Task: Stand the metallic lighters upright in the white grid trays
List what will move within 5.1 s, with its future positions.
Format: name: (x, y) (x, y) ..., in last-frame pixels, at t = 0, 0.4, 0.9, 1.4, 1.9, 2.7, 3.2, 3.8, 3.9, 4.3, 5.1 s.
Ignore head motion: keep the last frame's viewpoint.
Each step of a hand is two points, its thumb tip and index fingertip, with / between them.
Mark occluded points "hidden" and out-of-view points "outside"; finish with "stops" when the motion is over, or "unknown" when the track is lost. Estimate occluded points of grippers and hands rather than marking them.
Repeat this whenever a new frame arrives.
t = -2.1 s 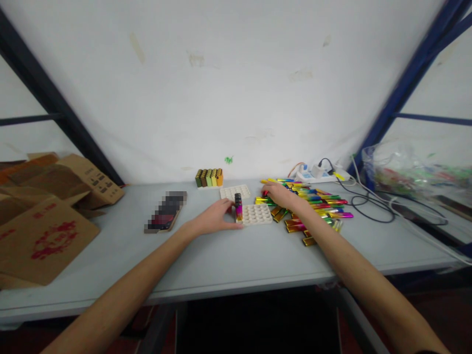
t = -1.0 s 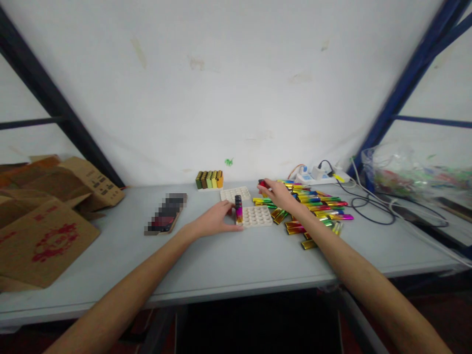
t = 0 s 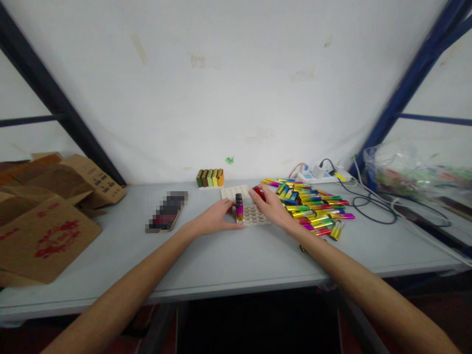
red and gold metallic lighter: (260, 193) (246, 207) (239, 214) (239, 219) stops
gold metallic lighter: hidden hidden hidden hidden hidden (260, 197) (252, 199) (252, 191) (256, 185) (264, 179) (264, 196)
right hand: (250, 191)/(256, 199) (245, 201)/(248, 207) (238, 220)/(243, 217) (272, 186)/(270, 181) (270, 193)/(268, 189) (272, 185)/(270, 188) (249, 201)/(244, 201) (252, 193)/(250, 190) (256, 188)/(252, 184) (264, 177)/(261, 175) (256, 193)/(264, 206)

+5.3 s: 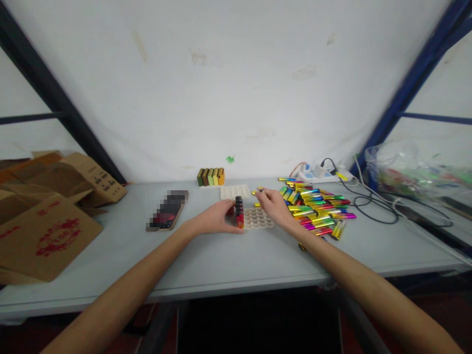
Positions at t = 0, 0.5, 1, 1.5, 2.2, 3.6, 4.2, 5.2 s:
gold metallic lighter: (264, 194) (252, 201) (248, 203) stops
blue and gold metallic lighter: (302, 247) (302, 247) (302, 247) (302, 247) (310, 237) (269, 194) (266, 190) (246, 205)
right hand: (255, 190)/(263, 204) (248, 198)/(252, 204) (248, 203)/(252, 206) (256, 202)/(255, 198) (306, 240)/(300, 236) (264, 181)/(269, 199) (265, 180)/(255, 187) (245, 204)/(250, 207)

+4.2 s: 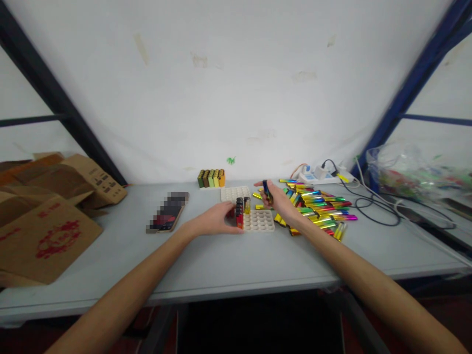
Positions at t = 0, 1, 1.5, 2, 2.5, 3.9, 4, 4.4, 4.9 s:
blue and gold metallic lighter: (267, 192) (247, 207) (247, 209) (247, 209) (247, 209) (247, 209) (247, 209) (247, 209) hidden
blue and gold metallic lighter: hidden hidden (276, 198) (274, 191) (270, 193) (268, 197) (267, 198) (260, 198) (249, 209)
right hand: (266, 182)/(256, 188) (246, 206)/(251, 209) (273, 199)/(273, 198) (271, 184)/(269, 188) (259, 192)/(258, 194) unknown

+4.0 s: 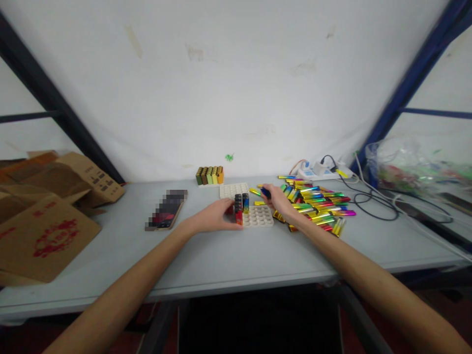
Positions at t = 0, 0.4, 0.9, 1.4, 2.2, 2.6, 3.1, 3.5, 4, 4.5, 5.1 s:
blue and gold metallic lighter: (266, 194) (259, 195) (248, 206) (247, 209) (246, 209) (246, 209) (246, 209) (246, 209) (246, 209) (246, 209) hidden
green and gold metallic lighter: (261, 204) hidden hidden hidden (265, 202) (264, 192) (266, 189) (267, 187) (268, 189) (260, 201) (247, 211)
right hand: (260, 185)/(265, 199) (254, 188)/(255, 194) (246, 206)/(255, 207) (245, 204)/(254, 210) (270, 204)/(268, 202) (265, 195)/(264, 191) (265, 181)/(263, 188) (258, 185)/(267, 197) (257, 186)/(265, 196) (253, 194)/(266, 203) (244, 215)/(256, 216)

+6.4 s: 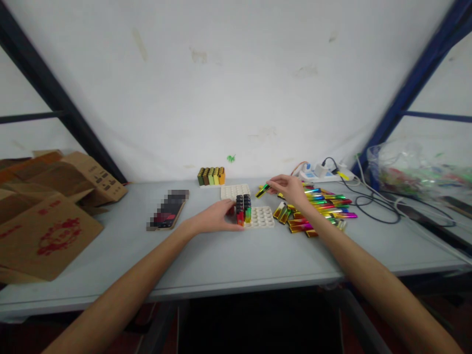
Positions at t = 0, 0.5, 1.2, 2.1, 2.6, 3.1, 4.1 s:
green and gold metallic lighter: (263, 190) (274, 187) (269, 193) (260, 197) (248, 215) stops
right hand: (267, 182)/(269, 184) (270, 175)/(266, 174) (264, 184)/(270, 198) (256, 191)/(259, 195) (247, 219)/(256, 218) (263, 190)/(264, 194) (264, 182)/(266, 188)

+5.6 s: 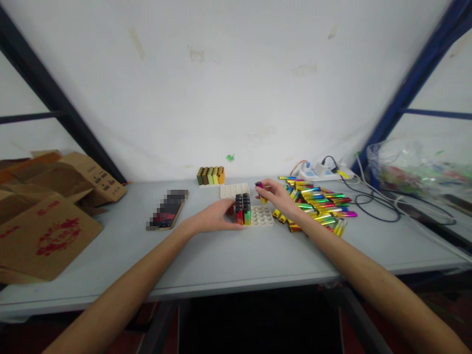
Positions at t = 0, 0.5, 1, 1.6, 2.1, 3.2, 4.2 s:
purple and gold metallic lighter: (261, 193) (254, 199) stops
green and gold metallic lighter: hidden hidden hidden (276, 194) (274, 193) (271, 185) (266, 192)
right hand: (257, 188)/(259, 191) (252, 197)/(254, 195) (265, 190)/(260, 191) (282, 193)/(278, 191) (279, 198)/(277, 194) (262, 183)/(265, 192) (260, 185)/(265, 191)

